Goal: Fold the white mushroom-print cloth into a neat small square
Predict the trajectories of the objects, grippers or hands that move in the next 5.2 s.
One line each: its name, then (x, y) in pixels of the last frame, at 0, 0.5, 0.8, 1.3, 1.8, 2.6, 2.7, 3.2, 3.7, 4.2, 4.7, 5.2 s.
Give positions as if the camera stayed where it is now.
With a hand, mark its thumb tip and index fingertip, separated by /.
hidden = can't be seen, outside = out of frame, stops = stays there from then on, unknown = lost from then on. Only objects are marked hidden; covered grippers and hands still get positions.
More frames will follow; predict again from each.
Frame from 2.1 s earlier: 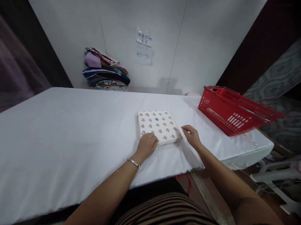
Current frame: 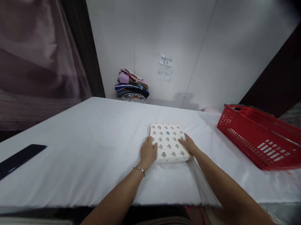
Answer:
white mushroom-print cloth: (169, 142) (173, 140) (174, 140) (174, 140) (172, 142) (172, 144) (171, 142) (175, 140) stops
left hand: (155, 144)/(152, 137) (165, 146)/(161, 139) (162, 148)/(159, 140) (160, 133)/(159, 127) (159, 133)/(158, 127) unknown
right hand: (180, 138)/(184, 132) (182, 134)/(185, 127) (162, 142)/(161, 135) (162, 143)/(160, 136) (170, 127)/(171, 121) (172, 126)/(173, 123) (172, 128)/(174, 123) (165, 140)/(166, 133) (163, 144)/(165, 136) (160, 148)/(160, 140) (157, 155)/(158, 142) (166, 170)/(163, 154)

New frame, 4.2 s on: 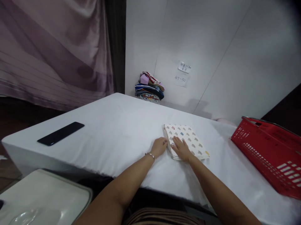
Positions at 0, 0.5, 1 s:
left hand: (166, 143)/(169, 143) (166, 140)/(168, 138) (172, 144)/(174, 141)
right hand: (172, 145)/(172, 138) (168, 150)/(170, 140) (176, 164)/(174, 150)

